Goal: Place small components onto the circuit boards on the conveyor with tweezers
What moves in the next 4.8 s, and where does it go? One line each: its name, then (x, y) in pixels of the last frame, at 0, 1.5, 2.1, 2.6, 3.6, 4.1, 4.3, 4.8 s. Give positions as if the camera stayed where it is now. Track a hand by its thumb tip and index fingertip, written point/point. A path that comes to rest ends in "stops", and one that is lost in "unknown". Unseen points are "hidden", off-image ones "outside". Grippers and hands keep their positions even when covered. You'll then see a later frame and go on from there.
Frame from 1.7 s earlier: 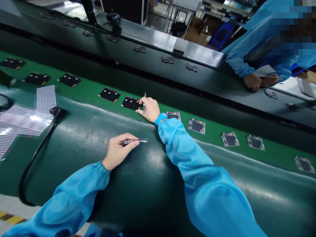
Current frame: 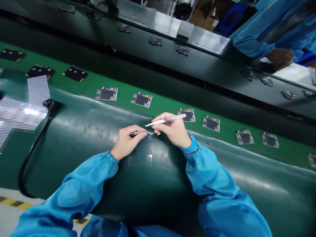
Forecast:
metal tweezers: (166, 120) (165, 90) (166, 92) (170, 94) (159, 117) (159, 117) (158, 105) (151, 92)
right hand: (151, 126)/(154, 122) (154, 91)/(159, 92) (157, 93)/(161, 94) (161, 96)/(165, 95) (144, 127)/(150, 123) (145, 125)/(151, 123) (145, 107)/(152, 108) (141, 94)/(145, 95)

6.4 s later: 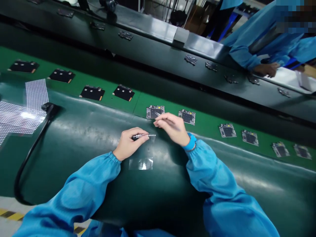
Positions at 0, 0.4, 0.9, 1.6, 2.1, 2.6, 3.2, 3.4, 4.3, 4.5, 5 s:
metal tweezers: (167, 120) (164, 137) (169, 140) (162, 108) (164, 89) (126, 96) (156, 89) (162, 112) (157, 123) (157, 123) (174, 100)
strip of small components: (144, 136) (144, 140) (146, 138) (150, 139) (149, 138) (143, 136) (145, 132) (145, 132) (143, 134) stops
small black circuit board: (123, 93) (123, 93) (123, 93) (123, 93) (148, 97) (146, 104) stops
small black circuit board: (92, 93) (92, 93) (92, 93) (92, 93) (92, 93) (111, 99) (144, 105) stops
left hand: (148, 136)/(148, 135) (149, 140)/(149, 139) (149, 141)/(148, 136) (147, 139)/(148, 138) (146, 138)/(146, 137) (142, 137)/(142, 135) (141, 133)/(140, 132) (142, 134)/(141, 133) stops
right hand: (158, 121)/(157, 119) (150, 142)/(153, 136) (156, 141)/(159, 139) (152, 108)/(150, 108) (148, 99)/(152, 91) (122, 106)/(124, 99) (144, 87)/(138, 87) (153, 112)/(149, 112) (144, 128)/(148, 128) (144, 129)/(147, 128) (166, 99)/(170, 101)

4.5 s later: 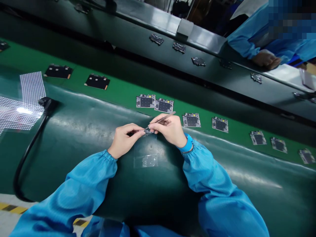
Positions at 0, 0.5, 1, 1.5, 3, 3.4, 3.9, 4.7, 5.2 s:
metal tweezers: (161, 120) (178, 96) (180, 97) (183, 100) (187, 107) (187, 103) (174, 106) (161, 121) (159, 121)
small black circuit board: (164, 106) (164, 106) (164, 106) (164, 106) (184, 114) (183, 113) (212, 122) stops
right hand: (147, 126)/(151, 126) (169, 95)/(173, 97) (171, 96)/(176, 98) (174, 99)/(178, 101) (183, 114)/(178, 114) (177, 120)/(180, 109) (165, 122)/(164, 95) (155, 122)/(155, 121) (151, 124)/(152, 124)

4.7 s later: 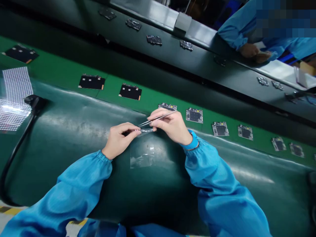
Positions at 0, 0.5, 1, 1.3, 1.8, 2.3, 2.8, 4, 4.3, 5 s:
metal tweezers: (157, 119) (155, 120) (164, 114) (187, 104) (191, 106) (194, 111) (206, 112) (194, 93) (190, 88) (143, 81)
small black circuit board: (130, 92) (130, 92) (130, 92) (130, 92) (130, 92) (130, 92) (130, 92) (163, 103) (176, 101) (172, 107)
small black circuit board: (92, 82) (92, 82) (92, 82) (92, 82) (92, 82) (92, 82) (92, 82) (92, 82) (92, 82) (135, 90)
right hand: (151, 121)/(150, 119) (147, 123)/(148, 123) (158, 113)/(160, 113) (181, 100)/(182, 103) (186, 102)/(187, 106) (188, 108)/(188, 110) (199, 111)/(194, 111) (168, 111)/(169, 99) (175, 105)/(176, 88) (132, 90)/(133, 78)

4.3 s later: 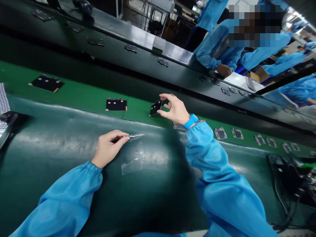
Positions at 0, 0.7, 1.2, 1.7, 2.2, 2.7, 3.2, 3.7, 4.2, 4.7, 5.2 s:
metal tweezers: (168, 96) (127, 92) (144, 115) (140, 123) (139, 124) (167, 105) (168, 106) (171, 108) (175, 110) (180, 110) (151, 132)
small black circuit board: (157, 107) (174, 117) stops
small black circuit board: (117, 105) (119, 100) (147, 114) stops
right hand: (157, 111)/(157, 97) (118, 100)/(119, 90) (140, 113)/(139, 118) (129, 130)/(131, 128) (128, 130)/(131, 129) (157, 106)/(160, 107) (161, 106)/(164, 107) (164, 108)/(166, 108) (168, 110)/(170, 110) (173, 109)/(172, 109) (140, 135)/(142, 133)

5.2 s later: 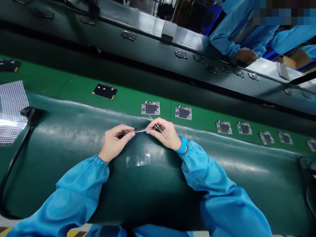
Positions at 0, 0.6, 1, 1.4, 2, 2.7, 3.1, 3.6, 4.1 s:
metal tweezers: (159, 128) (149, 131) (148, 132) (148, 132) (154, 124) (154, 125) (159, 122) (187, 106) (188, 107)
strip of small components: (139, 131) (129, 135) (129, 134) (129, 135) (130, 135) (131, 136) (131, 136) (127, 137) (127, 137)
right hand: (147, 131)/(148, 129) (138, 134)/(140, 133) (139, 133)/(140, 135) (139, 135)/(138, 131) (144, 129)/(147, 127) (143, 128)/(147, 127) (150, 121)/(153, 123) (179, 103)/(182, 106) (180, 105)/(183, 108)

